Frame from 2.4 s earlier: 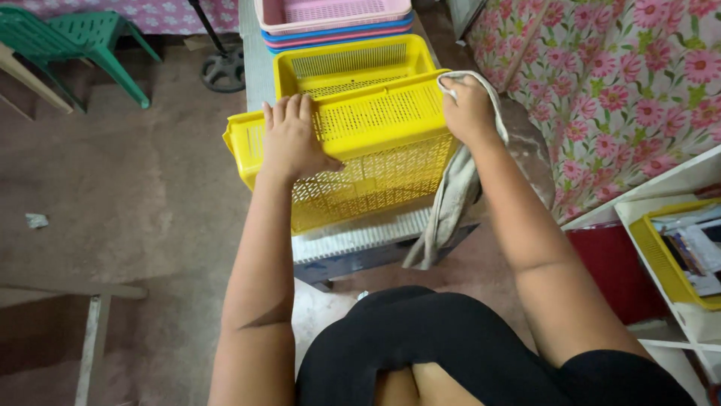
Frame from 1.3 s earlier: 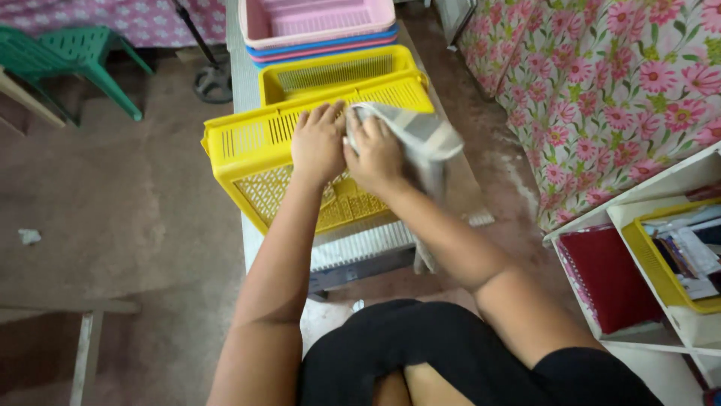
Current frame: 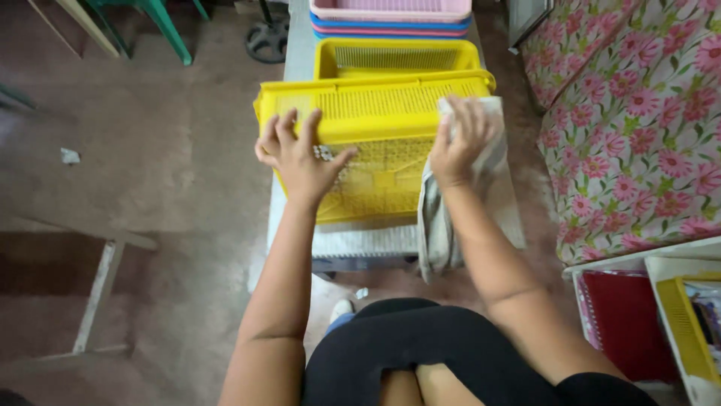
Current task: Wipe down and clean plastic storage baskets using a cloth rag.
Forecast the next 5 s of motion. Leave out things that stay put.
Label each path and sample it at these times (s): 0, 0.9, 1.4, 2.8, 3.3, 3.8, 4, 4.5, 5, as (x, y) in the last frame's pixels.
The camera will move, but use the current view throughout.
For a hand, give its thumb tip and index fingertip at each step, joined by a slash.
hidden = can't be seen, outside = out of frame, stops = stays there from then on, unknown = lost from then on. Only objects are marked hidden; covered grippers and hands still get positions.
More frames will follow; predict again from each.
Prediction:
yellow perforated plastic basket: (372, 149) (386, 145) (395, 143) (378, 146) (378, 128) (377, 124) (370, 129) (370, 124) (383, 119)
grey and white striped cloth rag: (453, 192) (415, 180) (423, 186) (451, 199) (436, 190) (405, 145) (423, 168) (391, 151) (366, 159)
left hand: (354, 152)/(320, 113) (334, 175)/(269, 131) (338, 179)/(279, 127) (432, 142)/(450, 63) (351, 110)/(330, 67) (342, 117)/(316, 86) (348, 127)/(315, 91) (334, 141)/(307, 98) (348, 173)/(269, 119)
right hand: (441, 119)/(445, 100) (399, 123)/(398, 108) (408, 125)/(408, 108) (464, 46)/(468, 36) (455, 50)/(455, 40) (328, 108)/(327, 76) (436, 84)/(435, 55) (299, 77)/(306, 62) (283, 136)/(275, 106)

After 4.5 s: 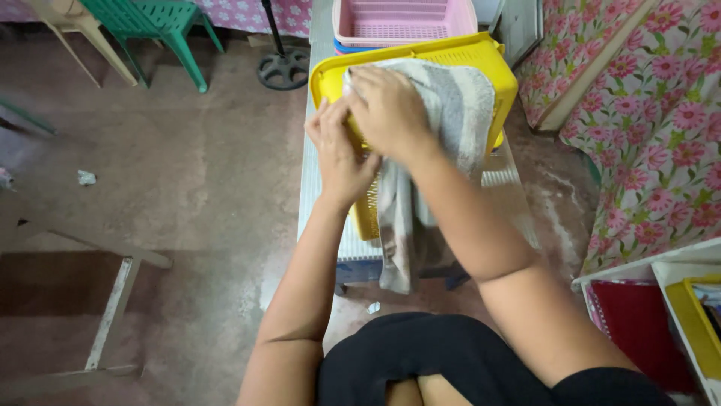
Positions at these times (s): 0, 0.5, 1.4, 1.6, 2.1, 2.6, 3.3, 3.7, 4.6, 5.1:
yellow perforated plastic basket: (411, 126) (416, 125) (401, 165) (404, 163) (409, 162) (411, 164) (411, 157) (407, 156) (415, 152) (419, 153)
grey and white striped cloth rag: (428, 152) (411, 157) (462, 233) (491, 225) (490, 210) (445, 178) (438, 179) (470, 183) (434, 176) (406, 191)
left hand: (376, 143)/(354, 103) (382, 177)/(309, 128) (465, 171)/(474, 115) (470, 166)/(475, 121) (397, 179)/(400, 121) (375, 174)/(380, 129) (374, 169)/(378, 127) (384, 177)/(382, 129) (364, 180)/(321, 143) (353, 186)/(315, 138)
right hand: (346, 86)/(348, 74) (334, 138)/(327, 110) (528, 135)/(530, 124) (502, 137)/(504, 123) (479, 135)/(481, 128) (382, 163)/(385, 140) (378, 155)/(381, 132) (431, 142)/(433, 125) (363, 158)/(363, 144) (359, 140)/(361, 125)

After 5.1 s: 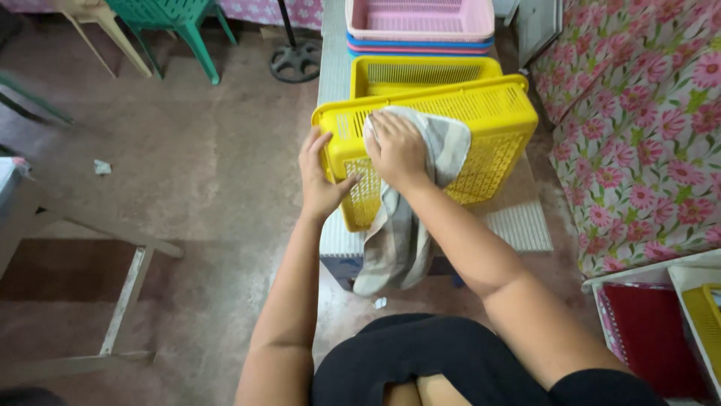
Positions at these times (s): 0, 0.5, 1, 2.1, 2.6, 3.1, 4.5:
yellow perforated plastic basket: (426, 149) (452, 150) (445, 133) (446, 138) (441, 121) (427, 121) (433, 175)
grey and white striped cloth rag: (411, 186) (448, 187) (514, 204) (502, 210) (479, 167) (457, 198) (470, 206)
left hand: (359, 180)/(322, 131) (396, 180)/(343, 103) (492, 146)/(518, 46) (421, 134)/(408, 75) (404, 135)/(400, 101) (457, 133)/(437, 40) (373, 179)/(347, 169)
right hand: (366, 134)/(369, 119) (430, 138)/(429, 116) (613, 80)/(589, 70) (512, 77)/(511, 64) (415, 110)/(412, 83) (537, 88)/(547, 62) (423, 169)/(428, 149)

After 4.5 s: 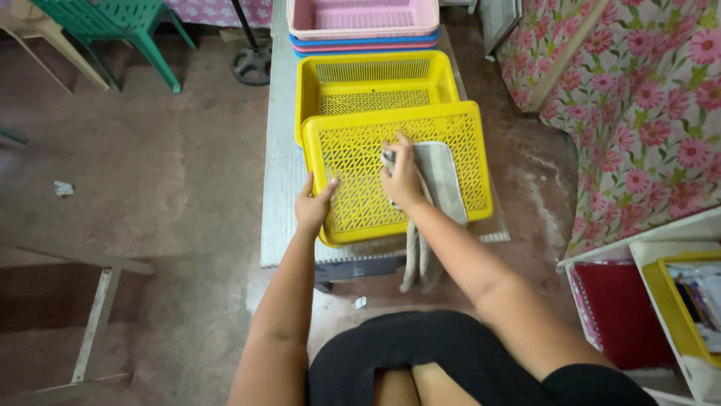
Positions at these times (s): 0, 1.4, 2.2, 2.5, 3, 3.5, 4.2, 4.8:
grey and white striped cloth rag: (434, 201) (404, 163) (423, 194) (429, 179) (436, 204) (452, 222) (442, 206) (442, 204)
left hand: (335, 182)/(309, 173) (363, 189)/(356, 161) (358, 181)/(351, 155) (358, 180)/(347, 153) (356, 178)/(346, 150) (378, 219)/(386, 196) (392, 238)/(393, 197) (370, 209)/(376, 194)
right hand: (385, 167)/(386, 147) (343, 136)/(336, 119) (431, 111)/(437, 102) (403, 127)/(404, 115) (445, 128)/(466, 115) (453, 165)/(476, 152) (402, 206)/(400, 184) (383, 228)/(381, 205)

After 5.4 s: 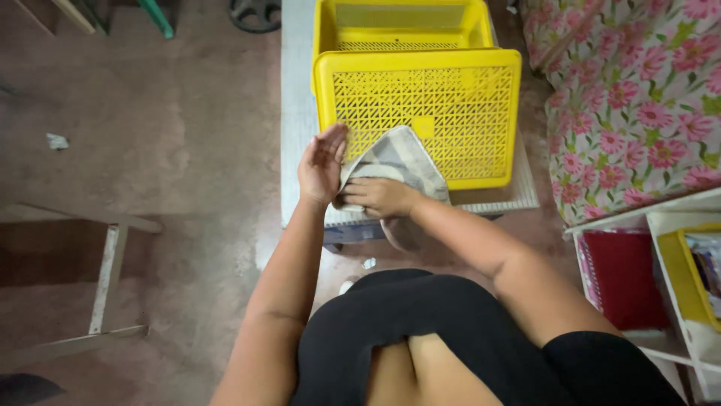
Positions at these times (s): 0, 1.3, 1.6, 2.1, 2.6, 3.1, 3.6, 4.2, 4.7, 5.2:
yellow perforated plastic basket: (418, 120) (413, 102) (415, 107) (415, 102) (417, 102) (416, 104) (412, 105) (407, 99) (405, 98) (410, 105)
grey and white striped cloth rag: (397, 171) (381, 147) (377, 144) (372, 155) (377, 149) (378, 157) (378, 175) (423, 149) (410, 148) (432, 158)
left hand: (316, 139)/(336, 125) (330, 161)/(321, 139) (333, 163)/(323, 142) (330, 159)/(320, 147) (331, 159)/(323, 148) (331, 159)/(322, 152) (325, 160)/(311, 145) (345, 173)/(351, 137) (362, 179)/(347, 140) (358, 188)/(352, 142)
right hand: (359, 205)/(341, 197) (349, 119)/(330, 102) (343, 104)/(325, 84) (338, 135)/(327, 124) (342, 107)/(328, 104) (343, 116)/(335, 115) (346, 161)/(333, 162) (404, 121)/(404, 102) (365, 174)/(360, 153) (389, 182)/(381, 166)

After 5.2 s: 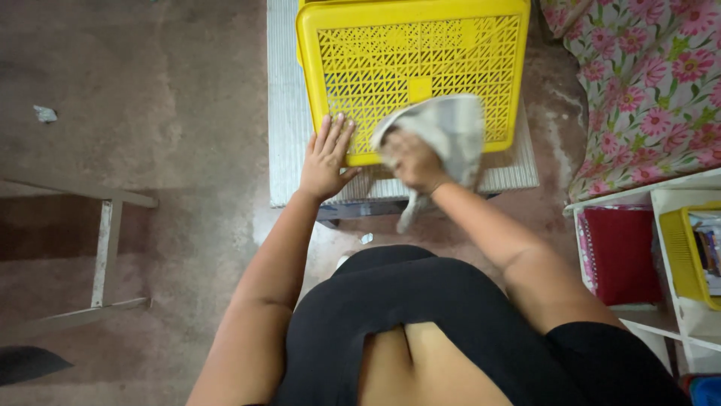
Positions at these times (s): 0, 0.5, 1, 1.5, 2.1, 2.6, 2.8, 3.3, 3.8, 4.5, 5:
yellow perforated plastic basket: (415, 79) (412, 80) (407, 78) (411, 80) (417, 75) (414, 78) (414, 75) (409, 74) (418, 72) (432, 63) (429, 62)
grey and white striped cloth rag: (439, 138) (411, 148) (476, 151) (495, 166) (512, 175) (517, 165) (503, 165) (488, 147) (498, 147) (506, 86) (487, 91)
left hand: (359, 172)/(352, 123) (351, 174)/(347, 126) (348, 172)/(344, 124) (408, 155)/(414, 124) (458, 145)/(462, 129) (473, 128)/(478, 106) (472, 127)/(478, 104) (473, 121)/(476, 100) (466, 125)/(475, 98) (398, 119)/(393, 92) (398, 122)/(392, 95)
right hand: (392, 163)/(384, 147) (371, 167)/(358, 158) (449, 151)/(445, 143) (460, 157)/(453, 149) (536, 132)/(534, 118) (519, 127)/(522, 121) (518, 88)/(524, 77) (513, 23)/(522, 1) (522, 18)/(528, 2) (507, 3)/outside (523, 21)/(506, 24)

